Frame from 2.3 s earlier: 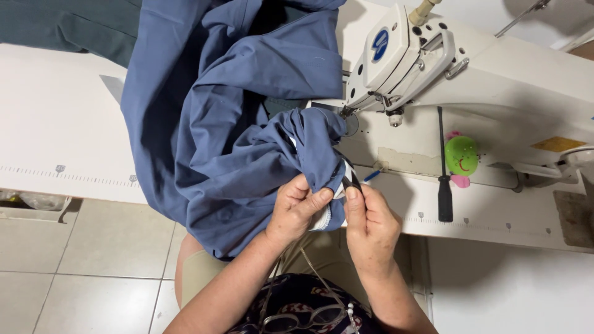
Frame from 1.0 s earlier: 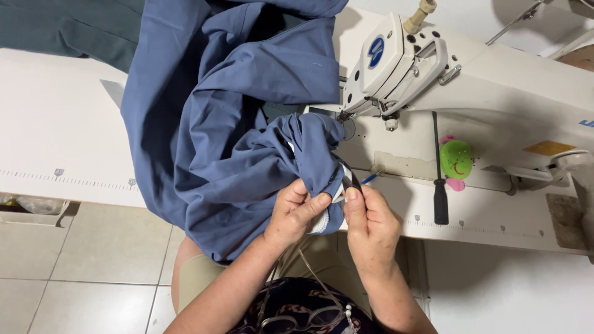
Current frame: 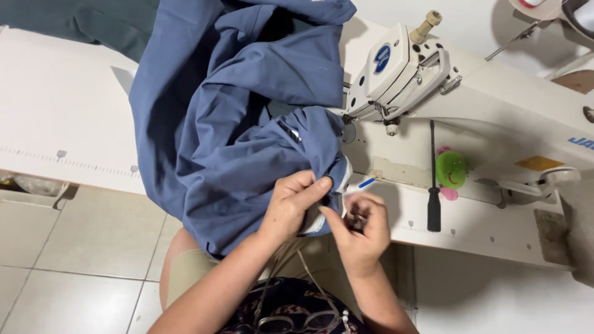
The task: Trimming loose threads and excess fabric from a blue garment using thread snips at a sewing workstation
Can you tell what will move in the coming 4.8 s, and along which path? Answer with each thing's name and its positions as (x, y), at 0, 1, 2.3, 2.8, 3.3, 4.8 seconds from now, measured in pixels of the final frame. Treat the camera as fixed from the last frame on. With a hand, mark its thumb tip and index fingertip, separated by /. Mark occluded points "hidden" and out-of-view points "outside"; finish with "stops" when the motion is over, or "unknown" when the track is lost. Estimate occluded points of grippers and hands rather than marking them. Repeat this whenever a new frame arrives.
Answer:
blue garment: (239, 130) (232, 125) (239, 124) (243, 122) (235, 140) (237, 144)
black thread snips: (356, 222) (365, 230) (313, 195) (336, 210) (390, 182) (344, 188)
left hand: (321, 179)/(320, 192) (370, 150)/(331, 154) (317, 128)/(301, 135) (340, 154)/(308, 153) (335, 192)/(325, 190) (325, 172)/(322, 192)
right hand: (321, 201)/(348, 200) (343, 203)/(351, 214) (304, 182)/(306, 187) (317, 199)/(326, 194) (366, 174)/(380, 172) (343, 198)/(343, 199)

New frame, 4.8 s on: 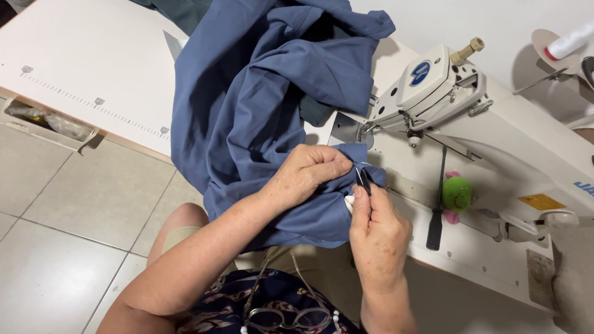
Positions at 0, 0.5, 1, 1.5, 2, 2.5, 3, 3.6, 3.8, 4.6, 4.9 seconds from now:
blue garment: (274, 121) (273, 120) (275, 120) (274, 121) (276, 117) (273, 121) (271, 114) (288, 133) (298, 137) (264, 120) (275, 113)
black thread snips: (364, 182) (364, 180) (361, 173) (373, 210) (387, 258) (345, 196) (374, 217) (416, 249) (319, 274) (354, 157) (360, 155)
left hand: (350, 163)/(342, 182) (349, 162)/(336, 180) (349, 159)/(350, 170) (358, 191)/(357, 197) (361, 219)/(345, 213) (354, 145)/(325, 146) (340, 137)/(322, 139) (286, 248)/(321, 192) (245, 96)/(246, 89) (300, 207)/(292, 176) (278, 155)/(278, 147)
right hand: (361, 191)/(361, 192) (359, 187)/(361, 187) (357, 176)/(356, 180) (388, 178)/(379, 187) (364, 236)/(378, 231) (334, 185)/(333, 188) (330, 206)/(329, 203) (390, 232)/(395, 235) (294, 265)/(303, 250) (347, 144)/(353, 136) (347, 150)/(351, 138)

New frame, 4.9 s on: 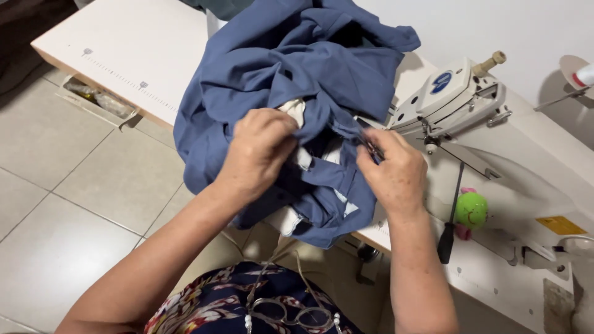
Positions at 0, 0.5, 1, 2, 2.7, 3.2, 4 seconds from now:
blue garment: (297, 102) (261, 112) (257, 134) (259, 141) (272, 108) (262, 121) (247, 137)
black thread snips: (373, 150) (285, 230) (292, 226) (334, 217) (358, 176) hidden hidden
left hand: (295, 141)/(296, 133) (226, 207)/(236, 171) (251, 217)/(260, 210) (303, 201)/(267, 228) (308, 169)/(292, 169) (278, 170)/(274, 169) (285, 202)/(279, 193)
right hand: (361, 145)/(366, 133) (269, 224)/(272, 217) (267, 228)/(271, 220) (302, 227)/(306, 231) (322, 192)/(346, 199) (314, 188)/(332, 178) (293, 193)/(311, 138)

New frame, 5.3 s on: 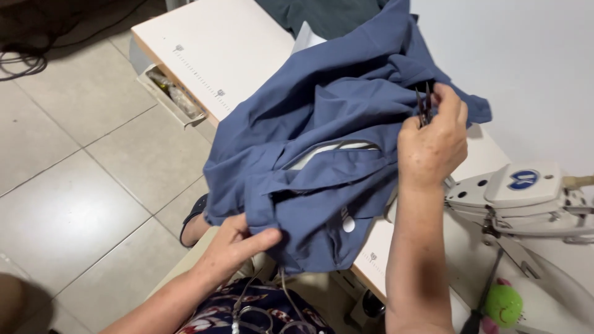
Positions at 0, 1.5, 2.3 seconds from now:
blue garment: (329, 139) (344, 132) (341, 131)
black thread snips: (424, 106) (369, 129) hidden
left hand: (279, 234)/(285, 227) (319, 165)/(314, 155) (312, 174)/(323, 153)
right hand: (419, 125)/(437, 88) (339, 123)/(344, 125) (415, 130)/(394, 172)

